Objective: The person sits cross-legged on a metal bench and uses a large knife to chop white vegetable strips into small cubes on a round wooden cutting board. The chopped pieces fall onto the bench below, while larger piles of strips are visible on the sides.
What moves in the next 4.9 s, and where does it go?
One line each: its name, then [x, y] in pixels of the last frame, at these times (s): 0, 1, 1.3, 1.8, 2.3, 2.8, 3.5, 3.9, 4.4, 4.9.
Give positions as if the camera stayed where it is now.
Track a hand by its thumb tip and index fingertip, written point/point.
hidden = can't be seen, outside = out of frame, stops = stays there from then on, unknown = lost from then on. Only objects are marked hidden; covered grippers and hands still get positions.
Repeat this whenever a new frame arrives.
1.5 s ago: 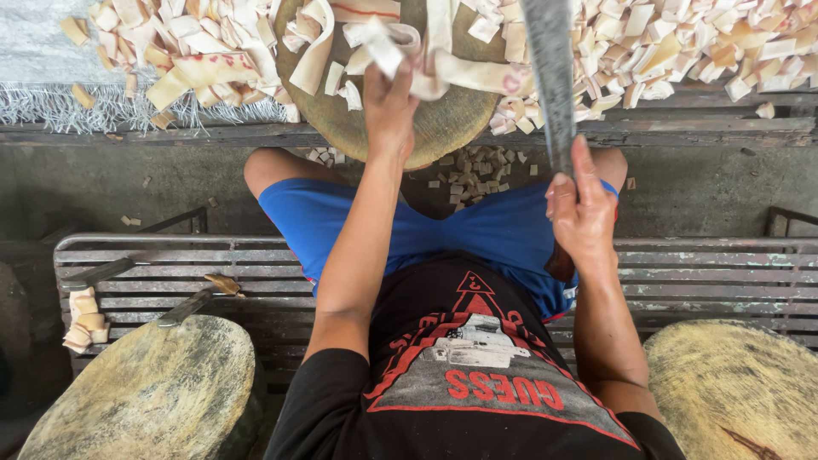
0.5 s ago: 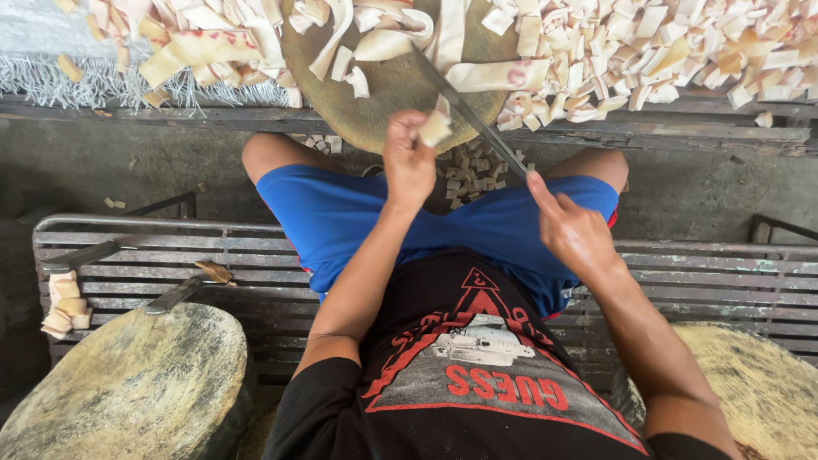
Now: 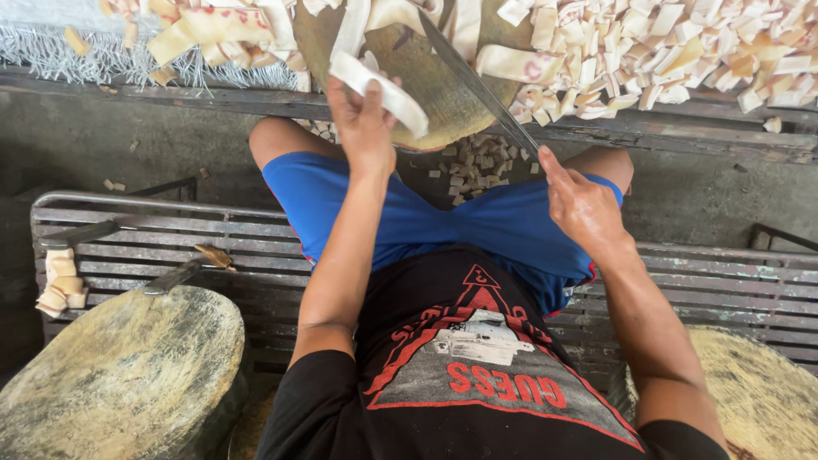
large knife: [488, 97] [523, 100] [481, 100] [483, 94] [486, 84] [485, 92] [562, 78] [468, 139] [512, 82] [532, 84]
long white strip: [380, 92] [407, 112] [396, 118] [389, 120] [391, 120] [412, 112] [441, 99] [441, 99] hidden hidden
white strip with red stamp: [518, 64] [518, 64] [518, 64] [518, 64] [518, 64] [518, 64] [506, 61] [342, 7] [449, 99] [439, 108]
left hand: [370, 88]/[342, 67] [374, 127]/[372, 117] [376, 126]/[375, 114] [383, 128]/[379, 116] [392, 123]/[391, 113] [416, 117]/[410, 107] [473, 51]/[476, 52] [348, 13]/outside [409, 134]/[427, 117] [389, 150]/[401, 131]
right hand: [554, 188]/[545, 150] [543, 206]/[551, 171] [526, 211]/[527, 172] [522, 204]/[525, 166] [519, 195]/[526, 159] [517, 206]/[521, 169] [564, 176]/[583, 132] [528, 231]/[527, 192] [552, 185]/[555, 143] [547, 189]/[556, 157]

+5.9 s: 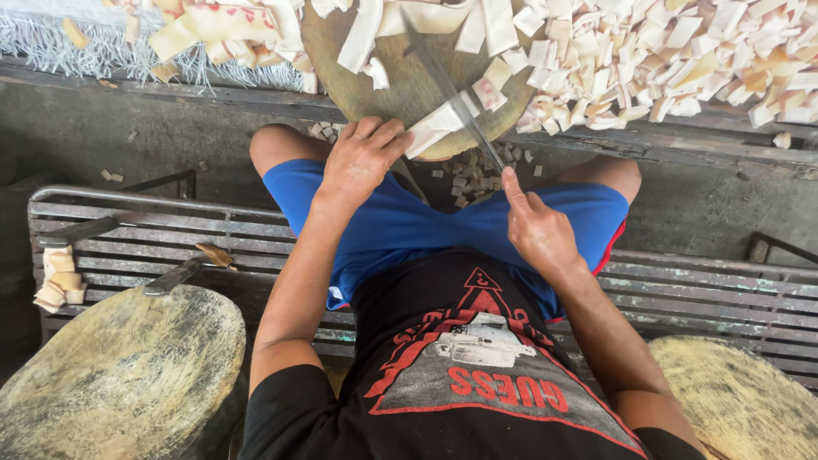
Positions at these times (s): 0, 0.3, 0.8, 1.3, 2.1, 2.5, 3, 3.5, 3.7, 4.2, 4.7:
large knife: [463, 111] [525, 89] [493, 96] [442, 123] [579, 99] [461, 152] [537, 78] [492, 106] [553, 87] [567, 91] [534, 87]
wide white strip: [500, 26] [500, 26] [500, 26] [500, 26] outside [384, 5] [472, 99] [454, 122] stops
left hand: [390, 156]/[407, 137] [399, 151]/[412, 132] [404, 145]/[421, 129] [407, 140]/[417, 129] outside outside [456, 134]/[455, 97] [419, 150]/[428, 109] [427, 150]/[432, 118] [434, 150]/[436, 123] [438, 148]/[437, 130]
right hand: [518, 208]/[514, 169] [541, 202]/[554, 171] [520, 206]/[525, 173] [504, 215]/[502, 177] [579, 208]/[596, 168] [532, 236]/[523, 202] [564, 180]/[572, 139] [542, 208]/[547, 169] [569, 202]/[583, 165] [562, 201]/[586, 170] [543, 200]/[557, 170]

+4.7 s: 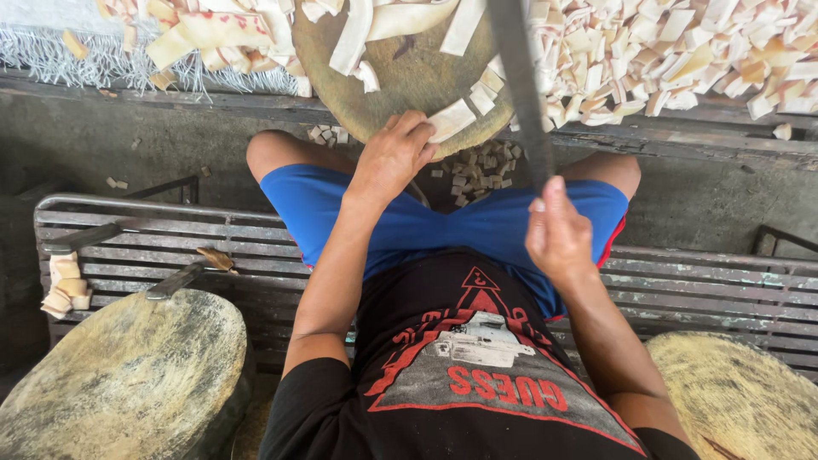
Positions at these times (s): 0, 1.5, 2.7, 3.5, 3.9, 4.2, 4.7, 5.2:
large knife: [524, 89] [587, 92] [531, 84] [523, 96] [514, 95] [503, 94] [474, 123] [522, 88]
straight white strip: [463, 27] [471, 17] [462, 112] [452, 113] [449, 115] [442, 122] [439, 124] hidden
curved white strip: [353, 37] [353, 37] [353, 37] [353, 37] [353, 37] [353, 37] [360, 32] [336, 19]
left hand: [432, 151]/[430, 133] [462, 44]/[446, 25] [433, 142]/[433, 116] [429, 138]/[429, 118] [434, 138]/[432, 119] [437, 143]/[430, 121] [360, 73]/[337, 34] [328, 28]/[335, 15]
right hand: [536, 201]/[548, 171] [582, 199]/[602, 160] [560, 193]/[570, 152] [543, 207]/[547, 171] [539, 210]/[547, 173] [541, 216]/[550, 181] [528, 232]/[529, 198] [562, 191]/[563, 152]

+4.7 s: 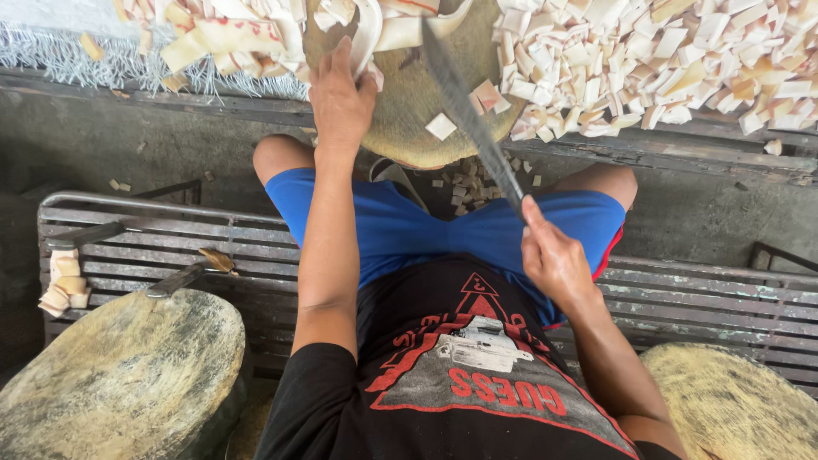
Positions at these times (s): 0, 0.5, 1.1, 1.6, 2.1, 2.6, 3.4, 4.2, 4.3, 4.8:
large knife: [476, 125] [522, 92] [549, 85] [510, 93] [448, 119] [455, 122] [515, 89] [493, 108] [478, 106] [481, 94]
curved white strip: [366, 36] [343, 23] [453, 19] [434, 138] [449, 162] [452, 161] [462, 121] [456, 126] [450, 129] [446, 131]
short wide white strip: hidden hidden [486, 36] [492, 52] stops
left hand: [365, 75]/[343, 37] [335, 31]/[342, 19] [427, 24]/[438, 1] [422, 164]/[428, 157] [457, 192]/[462, 189] [460, 192]/[466, 187] [425, 154]/[439, 120] [413, 165]/[423, 142] stops
right hand: [527, 233]/[528, 198] [560, 193]/[561, 155] [571, 191]/[583, 152] [546, 209]/[556, 168] [503, 220]/[497, 180] [519, 221]/[514, 183] [551, 191]/[558, 153] [529, 206]/[526, 167] [531, 207]/[526, 166] [530, 201]/[530, 163]

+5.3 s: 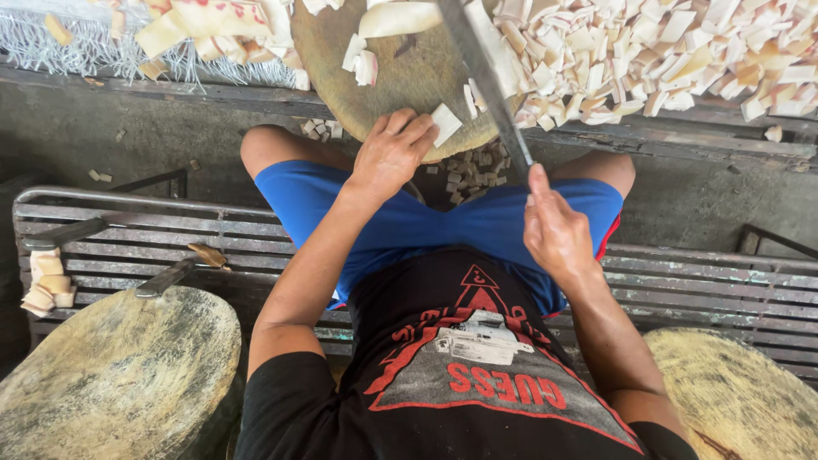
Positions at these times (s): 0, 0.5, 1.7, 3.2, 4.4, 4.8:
large knife: [489, 89] [574, 88] [528, 77] [505, 96] [477, 98] [485, 94]
curved white strip: [442, 124] [465, 111] hidden hidden hidden hidden
short wide white strip: [496, 46] [496, 46] [464, 111] [450, 123] [442, 119] hidden
left hand: [419, 149]/[432, 128] [436, 80]/[468, 50] [458, 113]/[462, 94] [439, 153]/[430, 121] [422, 153]/[416, 132] [461, 151]/[453, 145]
right hand: [532, 204]/[536, 167] [568, 189]/[594, 147] [558, 192]/[568, 151] [536, 210]/[542, 178] [530, 215]/[534, 175] [564, 186]/[551, 155]

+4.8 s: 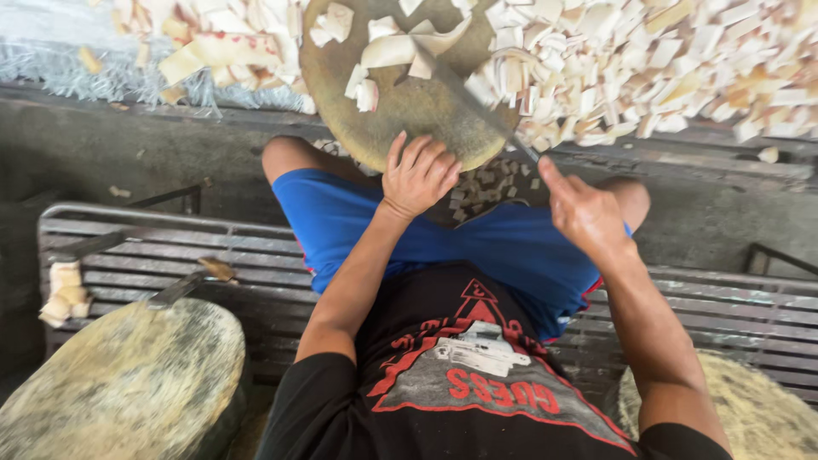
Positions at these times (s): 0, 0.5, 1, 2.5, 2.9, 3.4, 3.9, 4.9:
large knife: [479, 109] [670, 20] [620, 85] [594, 101] [556, 94] [555, 96] [552, 104] [464, 142]
long cream strip: [409, 47] [409, 47] [457, 22] [482, 127] [472, 131] [462, 131] [456, 134] [440, 139]
left hand: [456, 164]/[447, 158] [437, 80]/[425, 33] [448, 23]/[433, 22] [414, 159]/[434, 142] [411, 158]/[431, 141] [414, 157]/[433, 141] [416, 155]/[434, 139] [388, 119]/[363, 85]
right hand: [558, 197]/[544, 167] [664, 57]/[692, 3] [607, 149]/[638, 104] [588, 209]/[612, 174] [573, 207]/[589, 171] [569, 214]/[587, 180] [561, 215]/[581, 184] [533, 244]/[529, 206]

